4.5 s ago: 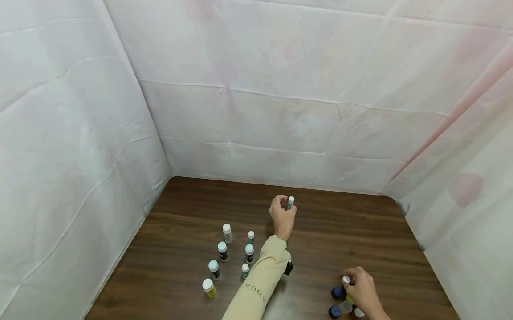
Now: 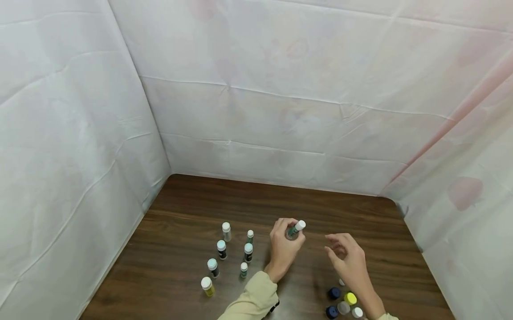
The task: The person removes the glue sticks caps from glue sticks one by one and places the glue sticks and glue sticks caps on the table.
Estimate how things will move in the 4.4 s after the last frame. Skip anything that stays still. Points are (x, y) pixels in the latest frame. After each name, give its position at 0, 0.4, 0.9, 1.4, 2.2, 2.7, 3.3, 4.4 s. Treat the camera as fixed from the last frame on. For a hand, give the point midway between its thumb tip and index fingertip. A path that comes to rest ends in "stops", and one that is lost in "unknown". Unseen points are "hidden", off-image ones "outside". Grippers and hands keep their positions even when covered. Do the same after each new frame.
green glue stick: (294, 232) (294, 235) (295, 240) (294, 244) (290, 252) (287, 254) (280, 263) (247, 288)
white glue stick cap: (301, 225) (302, 229) (304, 235) (303, 241) (301, 250) (308, 247) (314, 247) (338, 253)
left hand: (299, 230) (300, 234) (301, 240) (301, 245) (297, 253) (291, 255) (283, 264) (250, 287)
right hand: (326, 246) (322, 243) (318, 240) (306, 244) (299, 254) (305, 252) (312, 250) (337, 257)

